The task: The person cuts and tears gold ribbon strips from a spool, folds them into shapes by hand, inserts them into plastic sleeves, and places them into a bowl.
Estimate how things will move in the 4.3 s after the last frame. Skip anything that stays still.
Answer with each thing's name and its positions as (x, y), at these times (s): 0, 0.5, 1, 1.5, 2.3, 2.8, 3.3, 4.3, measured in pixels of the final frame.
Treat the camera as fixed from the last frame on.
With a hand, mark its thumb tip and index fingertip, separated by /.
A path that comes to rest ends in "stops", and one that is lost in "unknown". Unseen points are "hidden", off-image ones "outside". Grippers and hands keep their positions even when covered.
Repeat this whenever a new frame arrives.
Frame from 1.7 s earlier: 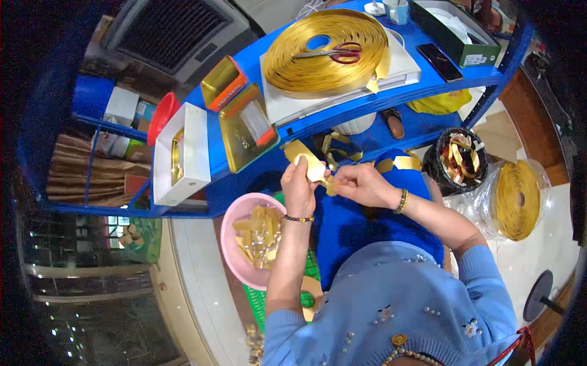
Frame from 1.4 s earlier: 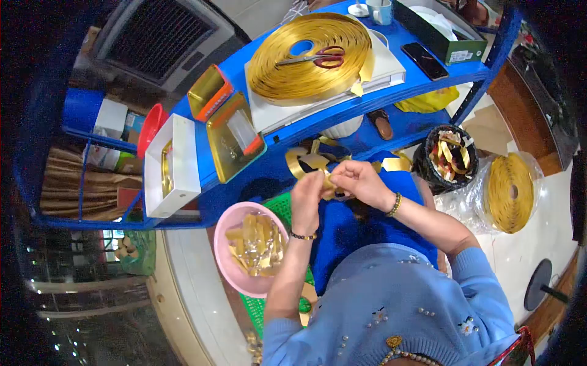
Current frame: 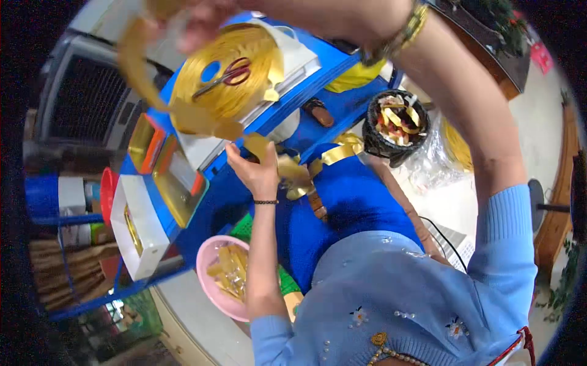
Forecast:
long notched gold ribbon strip: (206, 122) (238, 40) outside outside (296, 254) (293, 232) (307, 167) (340, 161)

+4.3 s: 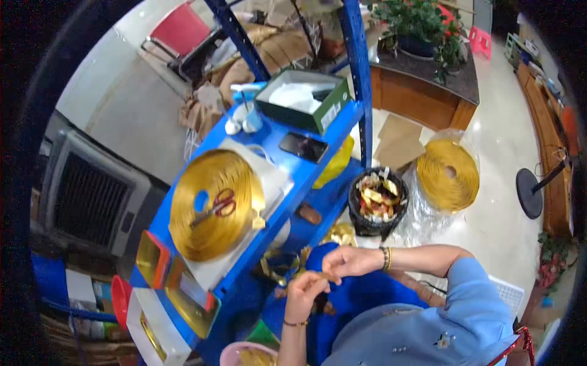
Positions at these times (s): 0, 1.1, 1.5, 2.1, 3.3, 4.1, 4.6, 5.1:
long notched gold ribbon strip: (326, 276) (320, 233) (326, 238) (329, 268) (312, 262) (326, 268) (328, 265) (330, 264)
left hand: (325, 280)/(326, 284) (315, 239)/(315, 238) (320, 243)/(321, 244) (332, 250)/(334, 249) (307, 257)/(312, 254) (327, 263)/(329, 263) (332, 260)/(329, 257) (332, 258)/(332, 259)
right hand: (329, 277)/(329, 282) (319, 233)/(321, 239) (328, 241)/(328, 242) (326, 237)/(326, 236) (312, 240)/(318, 242) (334, 257)/(332, 253) (336, 254)/(335, 254) (338, 251)/(339, 257)

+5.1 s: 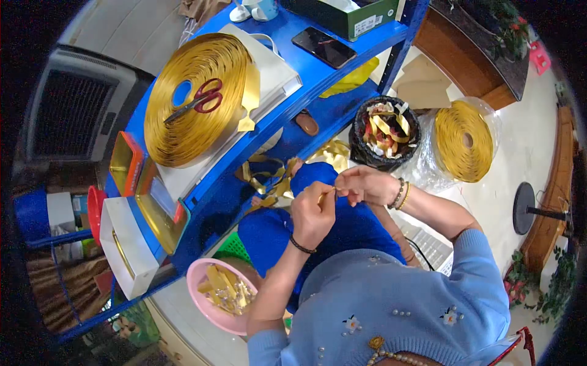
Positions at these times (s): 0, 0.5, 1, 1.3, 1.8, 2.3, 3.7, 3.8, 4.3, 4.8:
long notched gold ribbon strip: (326, 197) (328, 198) (350, 207) (346, 206) (328, 241) (336, 215) (320, 198) (322, 199) (320, 198) (324, 211)
left hand: (330, 190)/(330, 192) (333, 192)/(332, 195) (342, 196)/(340, 196) (335, 191)/(337, 198) (338, 217)/(344, 224) (331, 208)/(336, 209) (321, 204)/(327, 199) (323, 202)/(328, 197) (327, 204)/(327, 201) (325, 196)/(326, 196)
right hand: (340, 184)/(338, 191) (339, 188)/(339, 191) (349, 192)/(349, 192) (345, 196)/(344, 192) (350, 239)/(342, 233) (353, 35)/(355, 39) (332, 197)/(330, 189) (331, 194)/(329, 188) (337, 196)/(333, 192) (336, 196)/(334, 195)

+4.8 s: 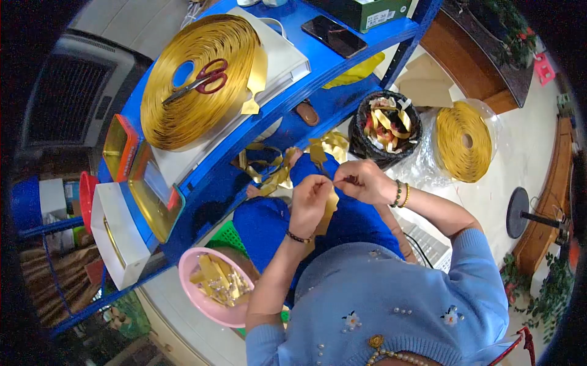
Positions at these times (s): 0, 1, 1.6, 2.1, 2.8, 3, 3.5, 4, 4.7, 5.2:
long notched gold ribbon strip: (329, 201) (333, 195) (338, 209) (328, 169) (330, 176) (326, 155) (325, 156) (302, 157) (152, 205) (257, 186)
left hand: (330, 185)/(331, 185) (338, 192)/(336, 193) (334, 202)/(337, 207) (319, 164)/(326, 171) (326, 167)/(329, 171) (325, 158)/(326, 160) (320, 153)/(323, 159) (306, 160)/(304, 159) (119, 239)/(132, 228) (232, 202)/(234, 205)
right hand: (342, 186)/(340, 185) (348, 193)/(346, 187) (352, 207)/(342, 201) (334, 172)/(337, 170) (334, 171)/(338, 170) (339, 175)/(342, 174) (328, 165)/(333, 168) (369, 23)/(369, 24) (263, 291)/(250, 278) (282, 146)/(280, 142)

